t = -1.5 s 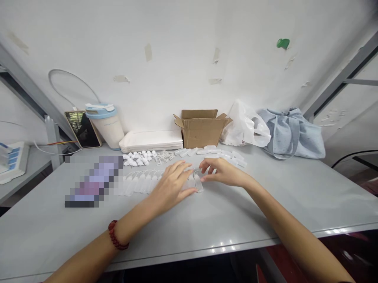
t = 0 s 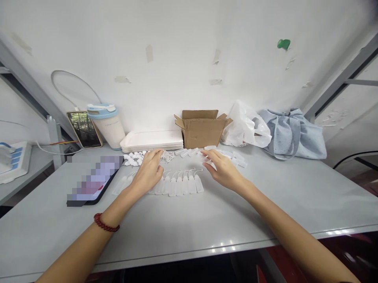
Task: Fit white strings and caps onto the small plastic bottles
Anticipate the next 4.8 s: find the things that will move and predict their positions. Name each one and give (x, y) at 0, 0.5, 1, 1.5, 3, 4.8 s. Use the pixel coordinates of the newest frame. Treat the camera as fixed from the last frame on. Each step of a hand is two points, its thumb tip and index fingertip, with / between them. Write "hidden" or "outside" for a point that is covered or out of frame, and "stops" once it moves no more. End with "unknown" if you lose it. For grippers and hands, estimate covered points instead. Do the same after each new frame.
small translucent plastic bottle: hidden hidden (197, 160) (189, 166) (195, 164) (199, 164)
white string with plug tip: hidden hidden hidden (182, 160) (201, 164) (191, 145)
left hand: (160, 165)/(166, 152) (161, 162)/(163, 145) (162, 163)/(161, 153) (181, 173)/(187, 159) (180, 180)/(199, 174) unknown
right hand: (206, 163)/(199, 154) (205, 165)/(198, 157) (205, 165)/(197, 158) (195, 174)/(191, 162) (197, 167)/(195, 161) (201, 162)/(197, 160)

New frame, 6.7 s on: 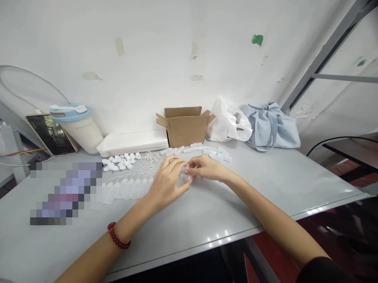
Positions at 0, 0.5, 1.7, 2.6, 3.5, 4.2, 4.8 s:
small translucent plastic bottle: (184, 175) (188, 182) stops
small translucent plastic bottle: hidden hidden (188, 150) (188, 151) (177, 159) (179, 160) (182, 159)
white string with plug tip: hidden hidden hidden hidden (170, 156) (175, 158) (178, 154)
left hand: (188, 178)/(190, 166) (191, 186)/(192, 177) (156, 162)/(163, 159) (142, 168)/(151, 170) (161, 168)/(172, 155) (167, 171)/(180, 158) (173, 173)/(184, 163)
right hand: (184, 171)/(186, 173) (192, 177)/(191, 180) (197, 155)/(189, 150) (199, 156)/(190, 154) (185, 163)/(180, 156) (185, 164)/(179, 157) (185, 165)/(178, 152)

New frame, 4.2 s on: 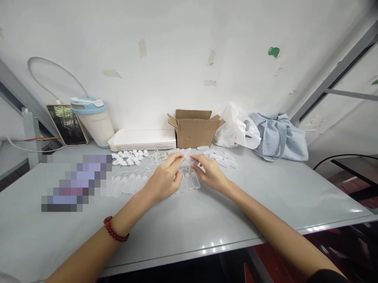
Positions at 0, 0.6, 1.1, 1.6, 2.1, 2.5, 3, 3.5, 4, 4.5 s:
small translucent plastic bottle: (187, 161) (191, 160) (193, 158) (192, 161) (191, 164) (194, 169) (208, 178) (203, 180) stops
white string with plug tip: (183, 158) (187, 155) (185, 146) (186, 142) (185, 142) (187, 147) hidden hidden hidden (197, 168)
left hand: (176, 170)/(189, 159) (182, 173)/(194, 164) (185, 175)/(197, 162) (184, 169)/(193, 156) (190, 171)/(193, 152) (191, 174)/(197, 160) (209, 183)/(210, 175) (203, 187)/(204, 180) (201, 183)/(200, 175) (147, 160)/(149, 165)
right hand: (193, 165)/(188, 158) (193, 167)/(188, 153) (194, 164)/(191, 153) (194, 162)/(191, 156) (195, 164)/(188, 158) (196, 158)/(190, 161) (203, 160)/(203, 163) (203, 169)/(201, 167) (200, 169)/(200, 168) (207, 163)/(203, 162)

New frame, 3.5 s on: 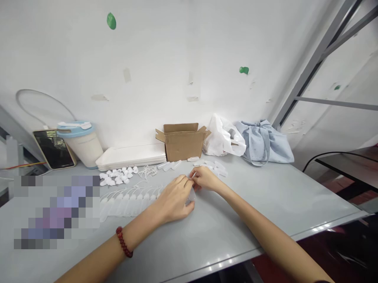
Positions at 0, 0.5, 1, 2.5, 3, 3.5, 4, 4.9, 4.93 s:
small translucent plastic bottle: hidden hidden hidden (179, 167) (168, 182) (168, 183) (168, 183) (178, 170) (180, 172)
white string with plug tip: hidden hidden hidden (150, 175) (163, 173) (165, 175) (167, 171) (177, 154) (179, 156)
left hand: (193, 201)/(193, 193) (190, 197)/(189, 188) (136, 178)/(138, 183) (143, 179)/(148, 181) (161, 177)/(163, 178) (162, 178)/(167, 178) (162, 179)/(169, 174) (174, 180)/(177, 167) (177, 180)/(179, 167)
right hand: (193, 181)/(191, 180) (190, 181)/(190, 180) (197, 175)/(193, 175) (183, 170)/(177, 170) (172, 191)/(170, 191) (174, 191)/(171, 192) (172, 189)/(173, 186) (178, 175)/(176, 167) (179, 175)/(176, 167)

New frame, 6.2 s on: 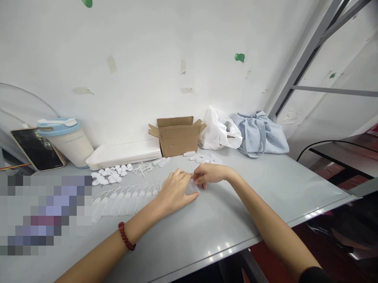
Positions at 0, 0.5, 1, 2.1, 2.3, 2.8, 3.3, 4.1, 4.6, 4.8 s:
small translucent plastic bottle: hidden hidden (163, 162) (163, 162) (165, 160) (166, 167) (167, 170) (169, 168) (172, 167) (173, 167)
white string with plug tip: hidden hidden hidden (141, 159) (140, 160) (158, 165) (161, 167) (164, 161) (169, 160) (168, 158)
left hand: (197, 193)/(196, 182) (189, 179)/(188, 176) (142, 170)/(149, 169) (125, 156)/(144, 154) (128, 156)/(144, 155) (155, 170)/(163, 163) (161, 175)/(165, 165) (167, 186)/(168, 166) (172, 191)/(175, 171) (171, 190)/(175, 172)
right hand: (197, 184)/(198, 186) (196, 183)/(197, 186) (191, 168)/(191, 172) (167, 163)/(166, 167) (172, 160)/(169, 161) (172, 169)/(181, 167) (170, 172)/(177, 171) (169, 172)/(170, 165) stops

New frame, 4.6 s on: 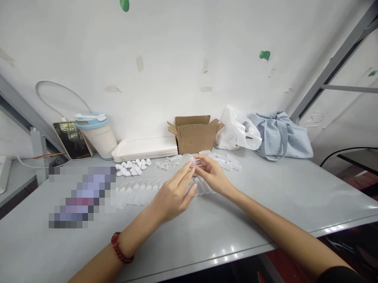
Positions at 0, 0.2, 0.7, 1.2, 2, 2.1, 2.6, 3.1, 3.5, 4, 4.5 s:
small translucent plastic bottle: (193, 164) (193, 164) (190, 170) (187, 171) (209, 160) (210, 162) (220, 183) (217, 185) (217, 183) (217, 183) hidden
small translucent plastic bottle: hidden hidden hidden hidden hidden hidden hidden hidden (222, 160) (221, 165) (204, 167)
white string with plug tip: (190, 156) (189, 155) (185, 160) (182, 160) hidden hidden hidden hidden (211, 171) (211, 171) hidden
left hand: (193, 186)/(197, 168) (193, 185)/(197, 169) (188, 173)/(187, 170) (187, 171)/(191, 170) (209, 168)/(211, 155) (211, 168)/(213, 155) (223, 187)/(219, 180) (218, 172)/(210, 168) (175, 163)/(174, 168) (177, 163)/(179, 168) (179, 170)/(180, 172)
right hand: (193, 166)/(191, 159) (193, 167)/(193, 161) (191, 174)/(192, 170) (191, 177)/(184, 167) (205, 159)/(207, 158) (207, 158)/(209, 158) (224, 178)/(221, 182) (219, 174)/(220, 179) (225, 162)/(222, 160) (228, 167)/(222, 165) (204, 168)/(199, 165)

